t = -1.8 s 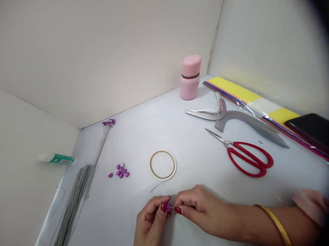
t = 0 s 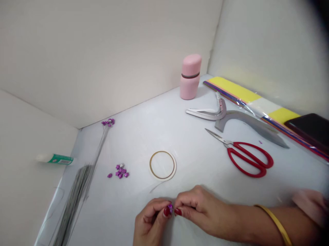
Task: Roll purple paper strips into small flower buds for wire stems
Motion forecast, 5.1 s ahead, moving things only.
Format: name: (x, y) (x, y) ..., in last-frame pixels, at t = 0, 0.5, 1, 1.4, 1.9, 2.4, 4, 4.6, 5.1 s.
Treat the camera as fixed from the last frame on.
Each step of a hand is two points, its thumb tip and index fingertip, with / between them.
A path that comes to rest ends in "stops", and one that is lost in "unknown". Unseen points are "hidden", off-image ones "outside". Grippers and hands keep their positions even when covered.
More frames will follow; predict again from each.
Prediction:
purple paper bud on a thin wire stem: (171, 208) (171, 208) (170, 204) (169, 202) (168, 200) (168, 203) (127, 180) (131, 181) (121, 154)
left hand: (168, 208)/(172, 208) (169, 208)/(172, 209) (166, 203)/(168, 199) (166, 203)/(167, 197) (166, 207)/(167, 195) (164, 208)/(169, 200) (176, 220)/(184, 215) (164, 218)/(171, 214) (174, 218)/(178, 202)
right hand: (178, 210)/(183, 221) (179, 210)/(183, 222) (176, 208)/(173, 216) (176, 206)/(177, 212) (174, 203)/(177, 206) (173, 213)/(178, 213) (130, 190)/(133, 189) (144, 203)/(146, 198) (131, 165)/(130, 166)

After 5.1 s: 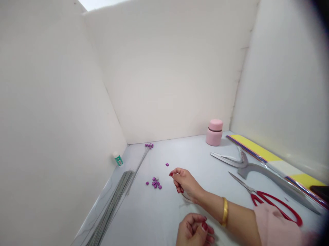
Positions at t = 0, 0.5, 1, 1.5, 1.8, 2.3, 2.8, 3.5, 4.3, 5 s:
purple paper bud on a thin wire stem: (167, 165) (163, 160) (168, 156) (154, 145) (147, 141) (148, 144) (148, 144) hidden hidden hidden
thin roll of white tape: (189, 195) (189, 195) (189, 195) (189, 195) (191, 190) (191, 190) (191, 190) (191, 190) (193, 189) (195, 187)
left hand: (204, 221)/(204, 222) (189, 207)/(188, 217) (191, 209)/(188, 213) (156, 183)/(153, 188) (143, 171)/(143, 173) (142, 170)/(141, 172) (142, 170)/(140, 171) (164, 177)/(167, 178) (184, 205)/(187, 193) (149, 182)/(148, 181)
right hand: (172, 175)/(171, 176) (170, 174)/(169, 176) (173, 175)/(174, 177) (193, 178)/(192, 179) (195, 178)/(194, 182) (196, 178)/(194, 181) (195, 178)/(194, 183) (196, 178)/(195, 180) (198, 201)/(192, 190) (204, 198)/(201, 200)

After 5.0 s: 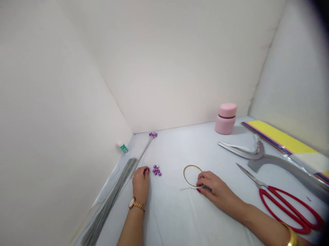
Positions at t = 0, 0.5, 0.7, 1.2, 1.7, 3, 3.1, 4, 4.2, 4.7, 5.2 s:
small purple paper bud: (148, 169) (189, 196) (191, 196) (191, 196) (192, 197) (190, 195) (190, 195) (188, 199) stops
left hand: (149, 169)/(149, 168) (189, 192)/(191, 201) (187, 191)/(194, 203) (193, 195)/(195, 198) (190, 195)/(194, 199) (188, 199)/(191, 197) (187, 198)/(191, 197) (179, 193)/(181, 195) (178, 190)/(181, 188) (179, 189)/(182, 190) (181, 197)/(183, 197)
right hand: (201, 188)/(198, 189) (193, 197)/(190, 192) (194, 197)/(190, 197) (193, 197)/(191, 198) (194, 198)/(191, 199) (194, 194)/(191, 191) (194, 194)/(190, 191) (196, 187)/(194, 188) (196, 186)/(194, 187) (213, 185)/(207, 182) (193, 190)/(191, 185)

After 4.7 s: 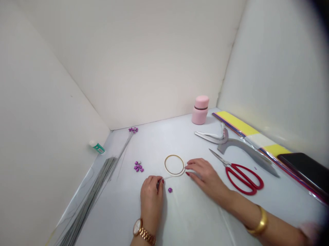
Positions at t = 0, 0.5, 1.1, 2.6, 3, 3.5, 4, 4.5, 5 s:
thin roll of white tape: (175, 165) (174, 166) (173, 167) (174, 177) stops
left hand: (161, 181)/(164, 182) (164, 189)/(165, 189) (166, 189)/(165, 188) (166, 194)/(170, 186) (166, 195)/(171, 186) (167, 194)/(172, 186) (169, 194)/(173, 187) (168, 192)/(169, 186) (168, 192)/(167, 186)
right hand: (191, 172)/(186, 170) (175, 180)/(172, 175) (178, 172)/(174, 172) (171, 186)/(172, 189) (172, 187)/(172, 190) stops

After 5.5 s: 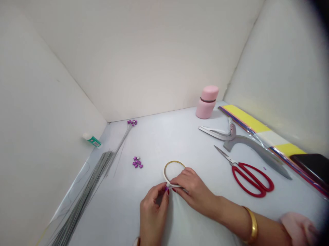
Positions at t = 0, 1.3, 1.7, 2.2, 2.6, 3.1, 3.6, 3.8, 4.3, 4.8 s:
small purple paper bud: (167, 189) (165, 187) (165, 186) hidden hidden hidden hidden hidden (158, 183) (157, 183)
red-handled scissors: (243, 171) hidden (210, 218) (207, 212) (206, 209) (205, 209) (206, 209) (206, 209) (214, 225) (219, 224)
left hand: (167, 192)/(167, 185) (165, 191)/(162, 186) (165, 191)/(163, 186) (165, 193)/(167, 187) (164, 193)/(167, 187) (162, 194)/(168, 187) (162, 194)/(167, 187) (162, 195)/(167, 188) (158, 184)/(154, 179) (157, 185)/(153, 179)

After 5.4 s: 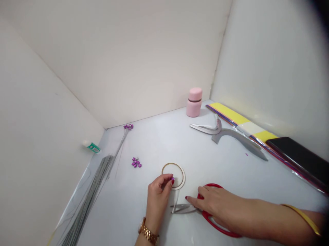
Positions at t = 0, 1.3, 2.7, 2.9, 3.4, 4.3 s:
small purple paper bud: (172, 179) hidden (165, 159) (160, 158) (150, 158) (154, 166)
thin roll of white tape: (173, 176) (160, 174) (166, 179) (164, 177) (161, 171) (181, 154)
red-handled scissors: (204, 208) (205, 209) (223, 162) stops
left hand: (172, 180)/(174, 177) (168, 167)/(175, 165) (164, 159)/(165, 157) (159, 158)/(159, 156) (149, 160)/(148, 158) (152, 167)/(151, 165)
right hand: (220, 220)/(187, 200) (217, 231)/(187, 206) (168, 190)/(168, 187) (169, 186)/(171, 186) (166, 177)/(169, 178) (179, 165)/(182, 163)

